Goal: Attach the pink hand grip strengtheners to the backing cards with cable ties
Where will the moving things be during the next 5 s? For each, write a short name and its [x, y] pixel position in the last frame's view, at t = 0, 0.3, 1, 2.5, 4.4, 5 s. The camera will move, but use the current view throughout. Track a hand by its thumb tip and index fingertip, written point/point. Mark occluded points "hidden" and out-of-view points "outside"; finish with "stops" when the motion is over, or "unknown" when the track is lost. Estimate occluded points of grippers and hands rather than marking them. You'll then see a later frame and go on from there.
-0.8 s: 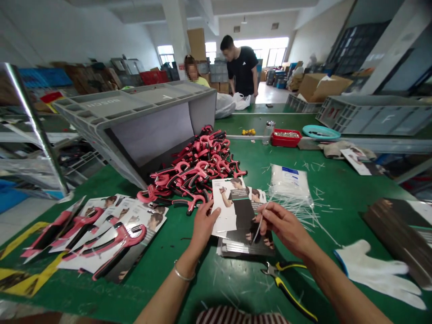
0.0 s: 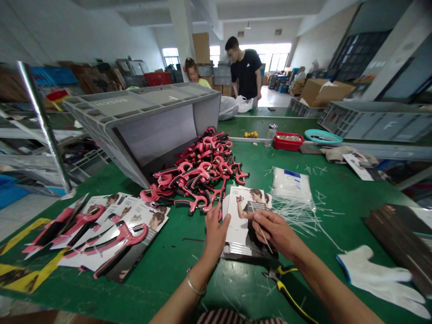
printed backing card: [248, 221] [250, 216] [249, 219] hidden [225, 216] [228, 212]
white cable tie: [265, 238] [267, 256] [265, 216] [230, 206] [220, 213] [228, 211]
left hand: [228, 213]/[224, 203] [243, 215]/[246, 213] [226, 211]/[226, 213] unknown
right hand: [256, 214]/[247, 218] [251, 235]/[245, 245] [271, 212]/[269, 214] [227, 207]/[222, 206] [222, 211]/[222, 213] [297, 215]/[293, 215]

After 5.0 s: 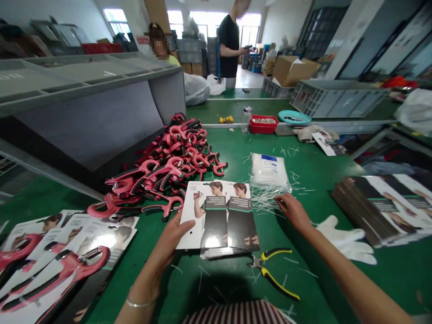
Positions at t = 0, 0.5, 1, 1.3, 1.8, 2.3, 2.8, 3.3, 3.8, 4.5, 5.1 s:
printed backing card: [205, 214] [212, 208] [225, 212] [226, 213] [216, 217] [212, 218] [214, 221] [211, 221] [209, 221] [214, 220] [214, 220]
white cable tie: [205, 212] [214, 205] hidden hidden hidden hidden hidden hidden hidden hidden hidden
white cable tie: [275, 199] [279, 183] [256, 191] [236, 178] [208, 186] [204, 195] [203, 206] hidden hidden [197, 207] hidden
left hand: [198, 220]/[196, 208] [194, 225]/[193, 217] [200, 204]/[202, 199] [199, 206]/[200, 198] [193, 208]/[196, 199] [188, 207]/[193, 203] [193, 211]/[194, 203] unknown
right hand: [276, 201]/[272, 202] [282, 183]/[281, 184] [264, 176]/[264, 177] [239, 171]/[242, 169] [208, 186]/[213, 183] [209, 194]/[208, 191] [209, 199]/[206, 198] [203, 201]/[201, 202] [203, 200]/[199, 201] [204, 203]/[195, 206] [199, 209]/[198, 211]

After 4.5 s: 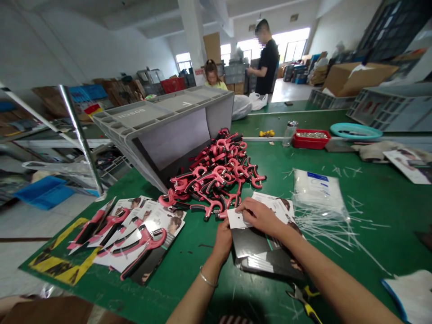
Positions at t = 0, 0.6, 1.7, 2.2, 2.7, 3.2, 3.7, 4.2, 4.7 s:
printed backing card: [253, 231] [254, 232] [271, 235] [274, 233] stops
pink hand grip strengthener: hidden hidden [257, 176] [270, 204] [268, 218] [268, 223] stops
white cable tie: [241, 214] hidden [274, 239] [270, 241] [270, 241] hidden hidden hidden hidden
left hand: [241, 226]/[242, 218] [236, 221]/[233, 212] [255, 245]/[248, 229] [256, 204]/[250, 176] [258, 223]/[262, 209] [265, 207]/[268, 205] [267, 213]/[270, 214] stops
right hand: [246, 212]/[238, 214] [241, 217]/[240, 218] [262, 186]/[263, 181] [287, 205]/[276, 206] [277, 215]/[266, 216] [273, 228]/[271, 228] [271, 219]/[270, 222] [271, 223]/[272, 228] [272, 223]/[272, 227]

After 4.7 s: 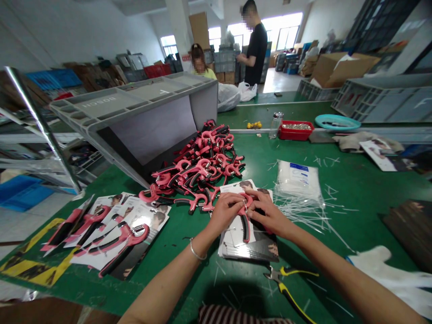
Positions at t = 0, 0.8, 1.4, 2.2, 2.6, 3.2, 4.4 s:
left hand: [245, 203]/[248, 203] [245, 200]/[245, 204] [251, 232]/[242, 215] [246, 239]/[237, 222] [223, 231]/[228, 227] [234, 226]/[236, 225] [238, 224]/[238, 232]
right hand: [250, 213]/[250, 216] [248, 206]/[244, 201] [254, 214]/[251, 214] [250, 232]/[248, 233] [240, 231]/[238, 234] [243, 226]/[249, 230] [241, 229]/[242, 230]

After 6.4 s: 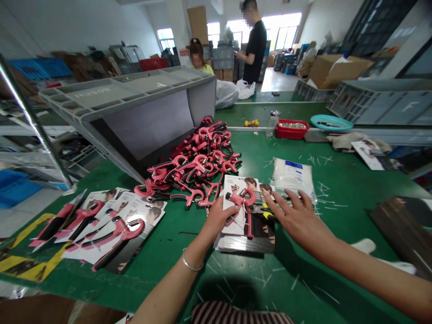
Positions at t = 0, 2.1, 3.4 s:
printed backing card: hidden [133, 227] [142, 240]
pink hand grip strengthener: hidden [121, 232] [135, 241]
yellow-handled cutting pliers: [268, 211] [289, 278] [289, 278]
printed backing card: hidden [250, 217] [239, 211]
right hand: [287, 211]/[264, 195] [289, 220]/[287, 220] [280, 212]/[283, 214]

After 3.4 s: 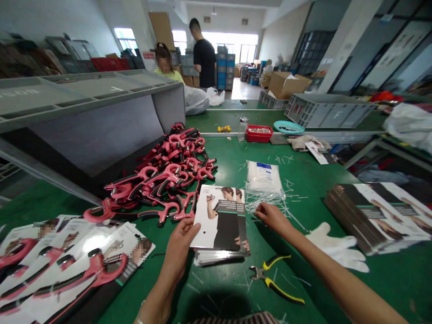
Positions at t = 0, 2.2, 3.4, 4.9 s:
printed backing card: [217, 218] hidden [205, 227] [191, 224]
white cable tie: [255, 214] [199, 217] stops
right hand: [256, 212]/[259, 213] [202, 215]/[198, 213] [201, 218]/[199, 219] [200, 214]/[201, 217]

